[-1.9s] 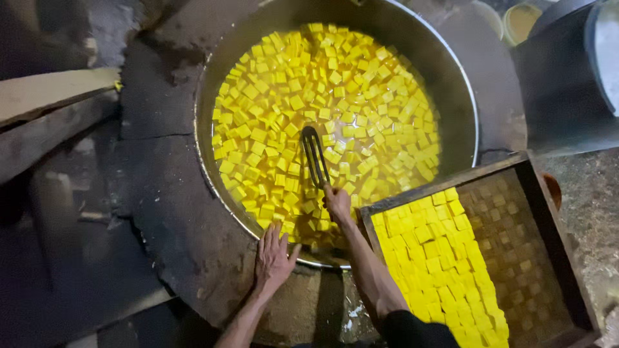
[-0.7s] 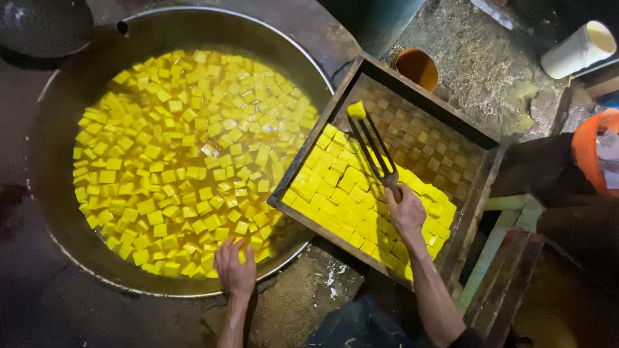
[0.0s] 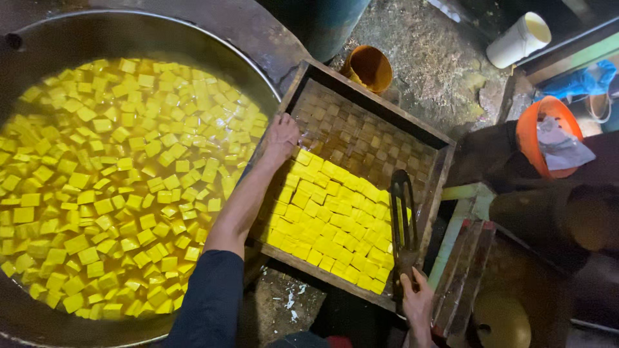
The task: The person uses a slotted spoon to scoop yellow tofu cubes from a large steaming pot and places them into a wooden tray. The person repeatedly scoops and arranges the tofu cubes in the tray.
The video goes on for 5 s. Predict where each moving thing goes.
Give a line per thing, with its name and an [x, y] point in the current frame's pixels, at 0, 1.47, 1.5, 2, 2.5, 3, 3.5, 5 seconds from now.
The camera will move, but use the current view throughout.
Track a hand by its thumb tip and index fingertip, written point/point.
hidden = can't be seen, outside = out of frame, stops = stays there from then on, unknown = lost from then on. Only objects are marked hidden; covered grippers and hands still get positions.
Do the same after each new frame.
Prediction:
dark slotted spoon: [404, 224] [178, 191] [176, 190] [159, 191] [161, 201] [201, 203] [187, 193] [167, 194]
scoop of yellow tofu cubes: hidden hidden hidden [135, 179] [143, 182] [201, 202] [181, 189] [161, 187]
left hand: [294, 133]/[297, 128] [180, 309]/[166, 306] [181, 309]/[168, 307] [179, 308]/[167, 307] [179, 308]/[168, 308] stops
right hand: [405, 274]/[413, 267] [183, 203]/[199, 202] [181, 202]/[197, 201] [167, 200]/[183, 199] [184, 227]/[189, 232] [216, 225]/[223, 237] [195, 206]/[208, 200] [178, 213]/[190, 212]

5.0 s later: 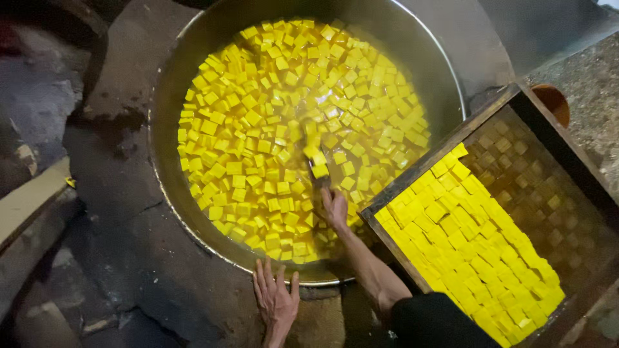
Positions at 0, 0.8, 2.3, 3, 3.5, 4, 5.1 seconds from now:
dark slotted spoon: [317, 164] [500, 211] [573, 271] [395, 194] [318, 181] [302, 149] [332, 182]
scoop of yellow tofu cubes: [315, 157] [497, 189] [481, 179] hidden hidden hidden hidden
scoop of yellow tofu cubes: hidden hidden hidden hidden hidden [296, 120] [332, 178]
left hand: [295, 275]/[281, 268] [297, 268]/[288, 261] [521, 217]/[518, 180] [332, 233]/[315, 221] [292, 264]/[275, 254] [294, 269]/[276, 258] [294, 269]/[278, 259]
right hand: [320, 186]/[327, 189] [521, 245]/[523, 242] [570, 326]/[577, 324] [411, 251]/[405, 250] [329, 200]/[336, 208] [311, 169]/[311, 180] [338, 203]/[347, 209]

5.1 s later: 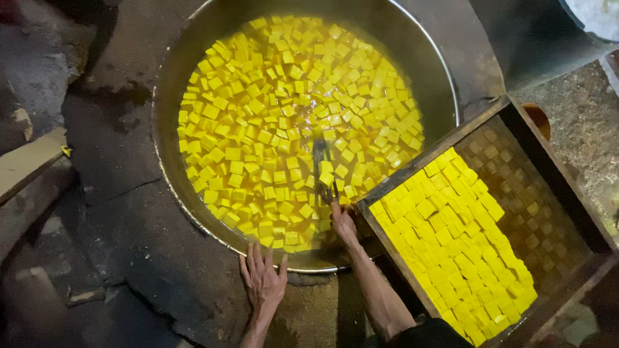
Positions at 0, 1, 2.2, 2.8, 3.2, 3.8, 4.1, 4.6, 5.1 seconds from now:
dark slotted spoon: [326, 176] [327, 182] [325, 113] [519, 246] [531, 256] [566, 331] [542, 277] [324, 197] [320, 150]
scoop of yellow tofu cubes: [326, 173] [327, 178] [320, 94] [503, 217] [497, 240] [499, 238] hidden hidden hidden
left hand: [283, 258]/[268, 248] [283, 258]/[269, 249] [274, 254]/[261, 251] [275, 257]/[268, 253] [391, 246]/[389, 238] [516, 268]/[519, 245] [417, 264]/[411, 247] [316, 252]/[297, 239] [317, 258]/[300, 250]
right hand: [331, 196]/[339, 204] [333, 209]/[332, 223] [324, 149]/[321, 156] [536, 293]/[535, 290] [537, 300]/[548, 302] outside [533, 325]/[520, 325] [333, 222]/[333, 231] [317, 170]/[320, 176]

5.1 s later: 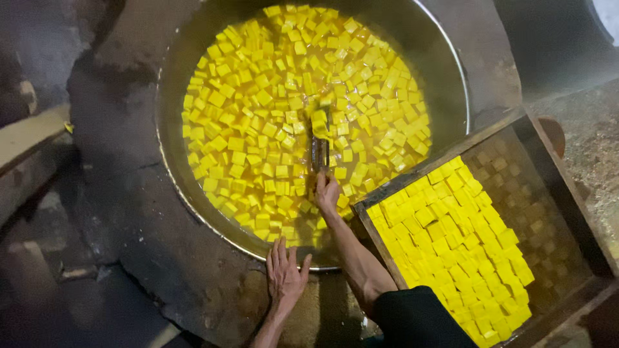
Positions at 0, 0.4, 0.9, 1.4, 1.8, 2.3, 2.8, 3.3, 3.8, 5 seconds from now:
dark slotted spoon: [321, 147] [361, 152] [564, 341] outside outside outside outside [343, 194] [337, 194] [326, 167]
scoop of yellow tofu cubes: [319, 123] [361, 107] [555, 300] [545, 324] [520, 306] [541, 320] [547, 319] hidden hidden hidden
left hand: [308, 256]/[292, 246] [304, 254]/[288, 244] [297, 252]/[291, 246] [496, 302]/[500, 287] [509, 307]/[514, 302] [529, 323]/[544, 311] [458, 320]/[461, 304] [289, 255]/[284, 243] [303, 267]/[288, 251] [301, 269]/[289, 260]
right hand: [316, 167]/[319, 173] [369, 190]/[358, 197] outside outside outside outside outside [364, 242]/[359, 247] [338, 228]/[339, 233] [329, 186]/[337, 187]

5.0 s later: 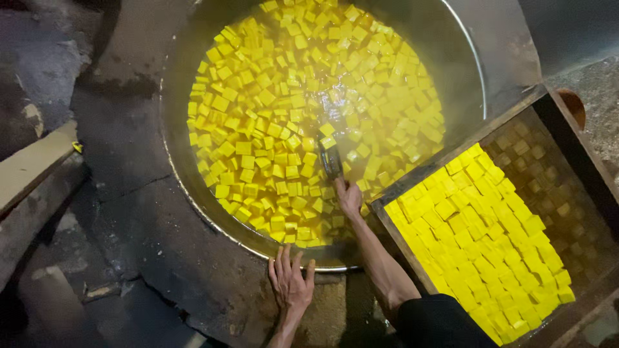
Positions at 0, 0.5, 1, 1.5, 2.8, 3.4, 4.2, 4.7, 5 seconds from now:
dark slotted spoon: [330, 157] [335, 139] [334, 156] [318, 179] [510, 185] [530, 190] [539, 205] [357, 162] [337, 182]
scoop of yellow tofu cubes: [327, 135] [335, 118] [337, 138] [322, 182] [518, 170] [521, 177] [504, 174] hidden hidden
left hand: [312, 261]/[299, 252] [309, 262]/[298, 255] [311, 261]/[299, 254] [311, 260]/[298, 253] [292, 252]/[283, 244] [452, 189]/[451, 179] [469, 166]/[489, 147] [290, 242]/[273, 229] [294, 249]/[279, 237]
right hand: [334, 175]/[343, 176] [334, 147]/[340, 154] [335, 193]/[336, 193] [326, 206]/[330, 209] [524, 229]/[527, 226] [539, 231]/[554, 234] [548, 250]/[560, 249] [383, 219]/[377, 224] [343, 208]/[339, 220]

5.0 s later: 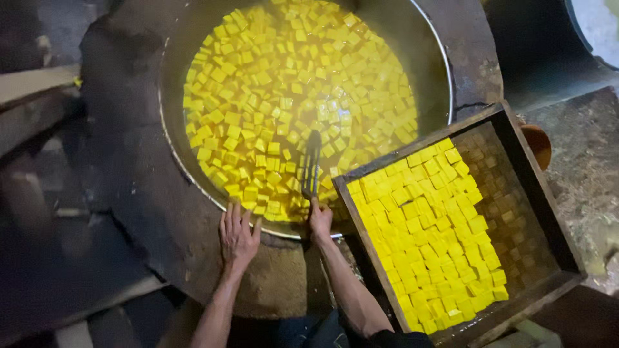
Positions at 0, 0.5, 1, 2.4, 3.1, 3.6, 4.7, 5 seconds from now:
dark slotted spoon: [311, 169] [315, 122] [305, 159] [310, 109] [499, 250] [517, 256] [310, 179] [305, 172]
scoop of yellow tofu cubes: hidden [319, 100] [307, 162] [311, 90] [500, 230] [479, 266] hidden hidden
left hand: [260, 219]/[248, 206] [262, 228]/[252, 217] [262, 225]/[251, 214] [253, 227]/[244, 215] [275, 212]/[270, 201] [446, 220]/[451, 209] [271, 224]/[257, 211] [273, 234]/[261, 223]
right hand: [313, 193]/[308, 205] [314, 139]/[316, 146] [310, 190]/[311, 197] [312, 152]/[311, 154] [512, 288]/[516, 287] [512, 295]/[523, 300] [311, 201]/[308, 213] [304, 183]/[299, 196]

